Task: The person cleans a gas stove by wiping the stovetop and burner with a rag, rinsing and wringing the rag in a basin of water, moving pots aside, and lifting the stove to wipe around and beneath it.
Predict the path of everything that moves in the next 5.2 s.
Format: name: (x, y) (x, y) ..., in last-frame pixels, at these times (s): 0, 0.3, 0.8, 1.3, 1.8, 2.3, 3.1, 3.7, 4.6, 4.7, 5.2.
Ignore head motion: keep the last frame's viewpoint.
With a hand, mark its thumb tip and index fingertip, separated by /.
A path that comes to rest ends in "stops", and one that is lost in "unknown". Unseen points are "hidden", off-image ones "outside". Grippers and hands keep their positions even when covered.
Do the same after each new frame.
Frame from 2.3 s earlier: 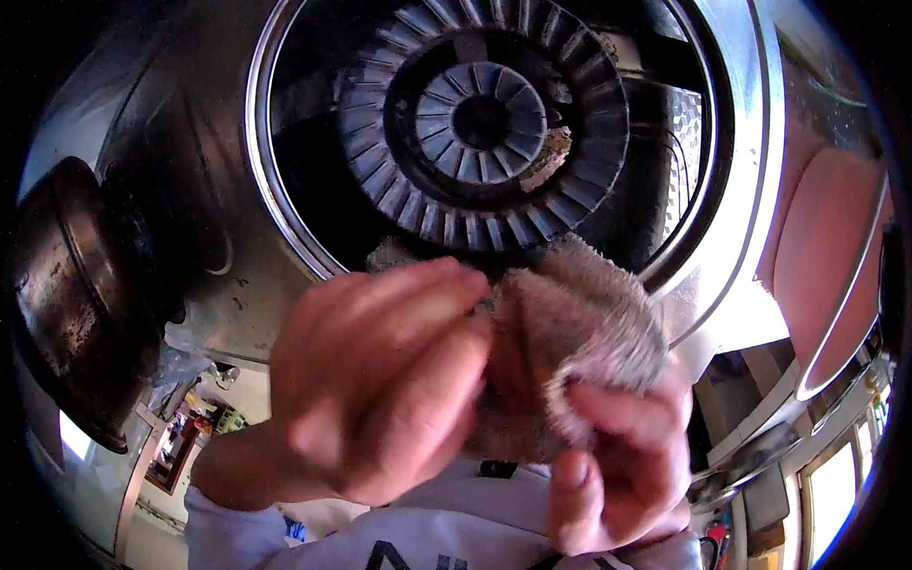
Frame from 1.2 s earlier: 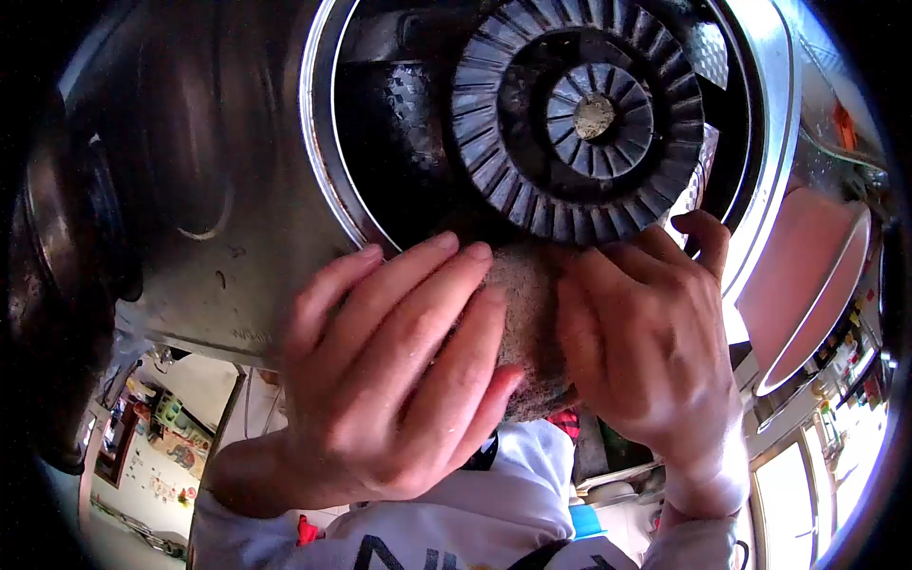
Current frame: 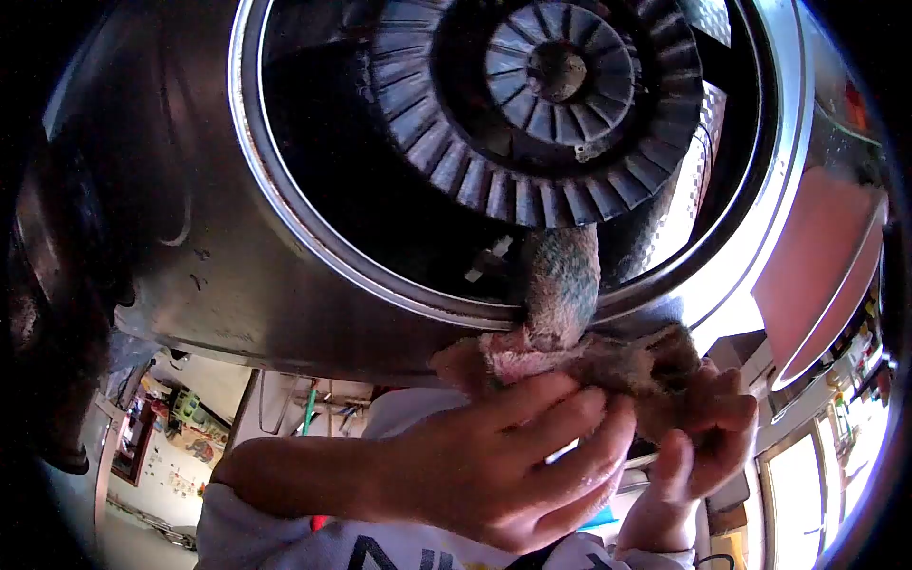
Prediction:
worn pinkish-gray rag: (567, 349) (507, 339) (489, 398) (490, 374) (483, 287) (499, 279) (476, 265) (474, 266) (325, 200) (287, 185) (272, 200)
left hand: (590, 482)/(611, 438) (535, 423)/(559, 393) (426, 405)/(388, 396) (361, 357)/(309, 348) (497, 349)/(447, 242) (484, 341)/(447, 279) (477, 305)/(439, 245) (468, 309)/(445, 287) (456, 314)/(430, 270) (458, 311)/(431, 264) (489, 320)/(478, 241)
right hand: (670, 436)/(688, 419) (562, 427)/(580, 410) (547, 447)/(556, 451) (567, 409)/(603, 435) (574, 344)/(585, 319) (579, 356)/(592, 334) (575, 354)/(582, 331) (578, 357)/(586, 335) (570, 347)/(577, 323) (565, 338)/(575, 300) (554, 280)/(558, 238)

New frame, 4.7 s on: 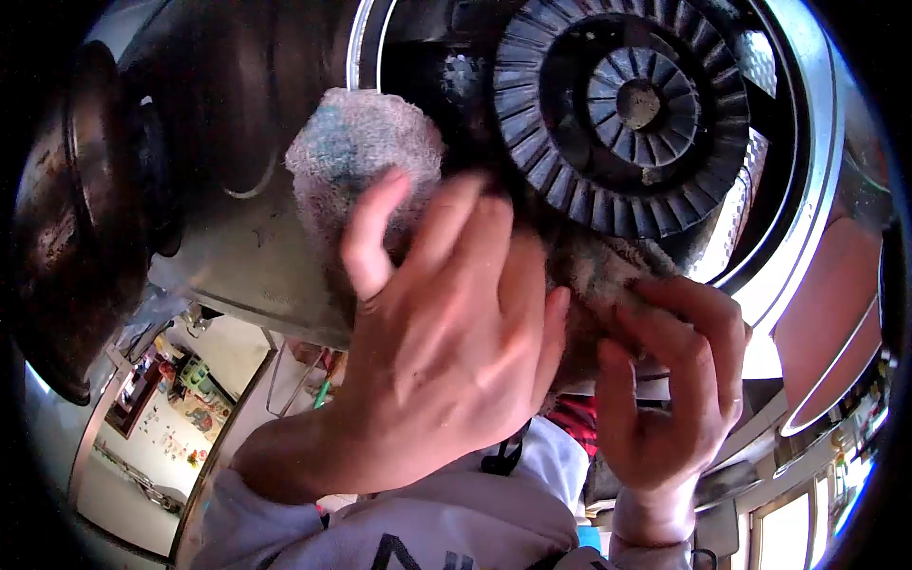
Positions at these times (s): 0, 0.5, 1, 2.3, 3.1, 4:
worn pinkish-gray rag: (392, 164) (372, 175) (363, 180) (363, 173) (366, 170) (455, 359)
left hand: (532, 307)/(515, 261) (559, 318)/(561, 246) (557, 321)/(566, 262) (552, 317)/(552, 268) (556, 322)/(561, 264) (408, 396)/(396, 406)
right hand: (621, 343)/(637, 308) (620, 289)/(626, 255) (629, 293)/(629, 264) (616, 287)/(620, 268) (635, 288)/(646, 279) (505, 498)/(501, 477)

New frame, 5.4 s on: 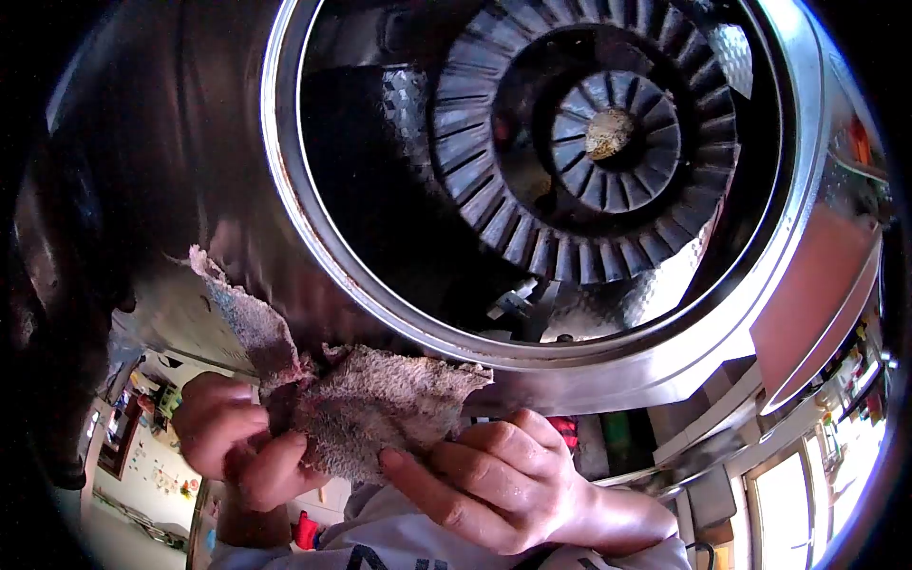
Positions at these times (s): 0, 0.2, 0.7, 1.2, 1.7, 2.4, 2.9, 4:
worn pinkish-gray rag: (363, 396) (367, 396) (415, 397) (432, 403) (462, 371) (627, 373) (673, 396) (609, 241)
left hand: (353, 443)/(287, 440) (361, 425)/(285, 397) (396, 403)/(344, 388) (423, 423)/(350, 379) (415, 391)/(422, 350) (596, 432)/(610, 380) (621, 444)/(668, 442) (599, 255)/(569, 271)
right hand: (441, 488)/(406, 463) (451, 502)/(412, 471) (496, 503)/(471, 477) (497, 495)/(483, 463) (520, 476)/(510, 445) (608, 470)/(614, 463) (676, 449)/(691, 435) (599, 471)/(606, 464)

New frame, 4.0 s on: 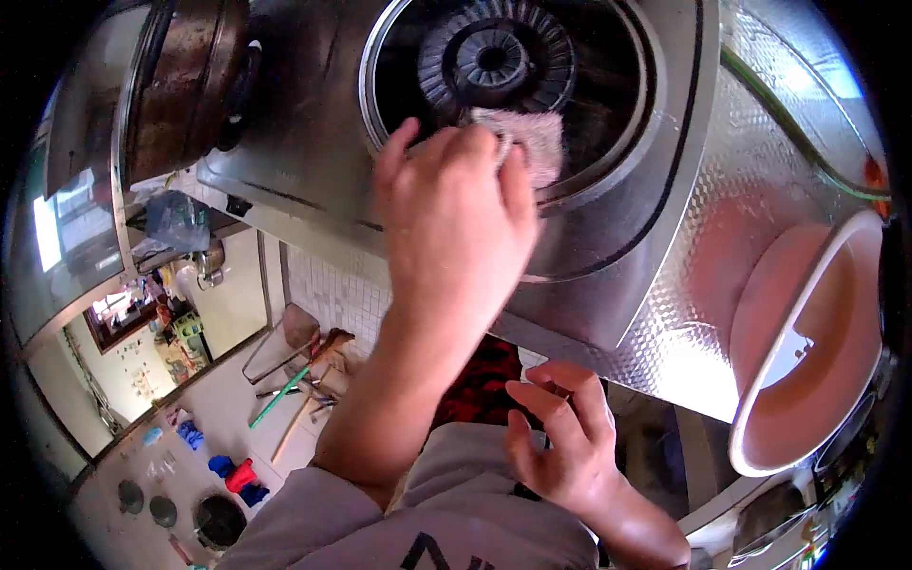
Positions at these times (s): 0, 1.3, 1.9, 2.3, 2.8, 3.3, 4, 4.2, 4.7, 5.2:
worn pinkish-gray rag: (516, 147) (670, 394) (629, 387) (647, 369) (659, 478) (649, 442) hidden hidden hidden hidden
large tarnished steel pot with black handles: (178, 85) (178, 85) (178, 85) (178, 85) (178, 85) (178, 85) (178, 85) (177, 69) (107, 242) (43, 307)
left hand: (507, 151)/(493, 160) (606, 457)/(635, 411) (474, 399)/(497, 363) (449, 431)/(469, 408) (429, 509)/(426, 494) (323, 429)/(307, 408) (133, 154)/(144, 143) (140, 103)/(156, 94) (103, 268)/(109, 252) (57, 348)/(55, 336)
right hand: (516, 420)/(516, 386) (682, 457)/(703, 416) (664, 462)/(697, 449) (683, 453)/(725, 436) outside/(747, 553) outside/(800, 497) outside (182, 3)/(196, 14) (55, 220)/(69, 202) unknown

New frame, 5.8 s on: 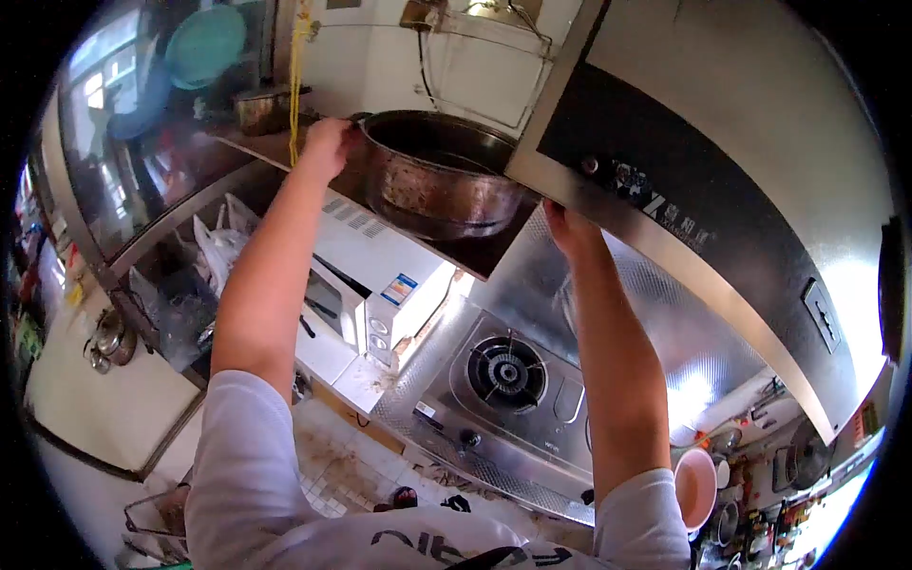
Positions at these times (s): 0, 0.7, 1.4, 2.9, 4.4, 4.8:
large tarnished steel pot with black handles: (442, 171) hidden hidden hidden (545, 209) (545, 209)
domed steel pot lid with black knob: hidden hidden hidden hidden (410, 343) (440, 138)
left hand: (346, 114)/(351, 114) (519, 501)/(505, 512) outside unknown
right hand: (567, 180)/(564, 177) (622, 493)/(608, 486) unknown

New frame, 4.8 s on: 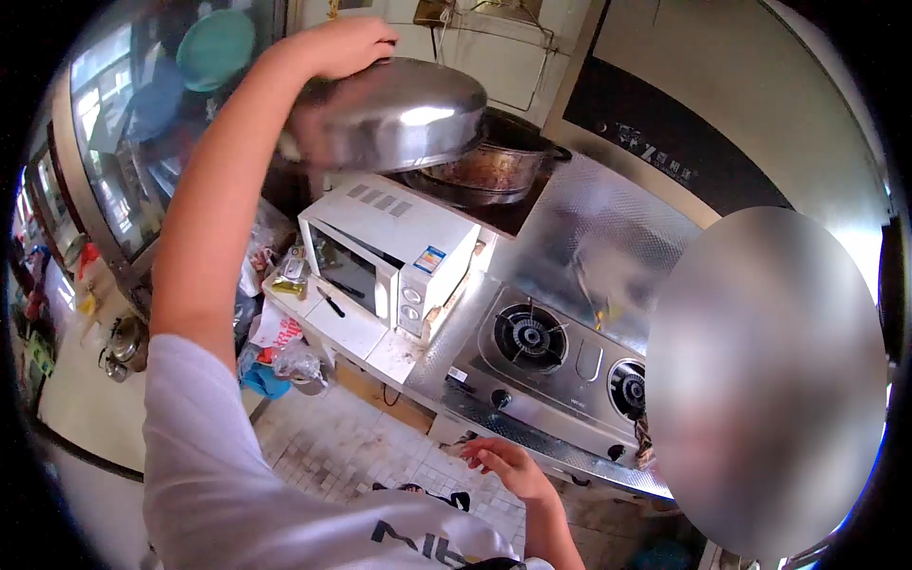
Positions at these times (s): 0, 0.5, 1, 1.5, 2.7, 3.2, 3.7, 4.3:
domed steel pot lid with black knob: (385, 114) (485, 115) (487, 117) (506, 114) hidden hidden hidden hidden
left hand: (387, 51)/(390, 42) (485, 70)/(486, 68) (487, 80)/(487, 71) (449, 106)/(438, 94) (819, 385)/(814, 392) unknown
right hand: (481, 452)/(469, 446) (536, 458)/(523, 454) (535, 451)/(521, 449) (553, 456)/(538, 453) (719, 553)/(713, 551) unknown

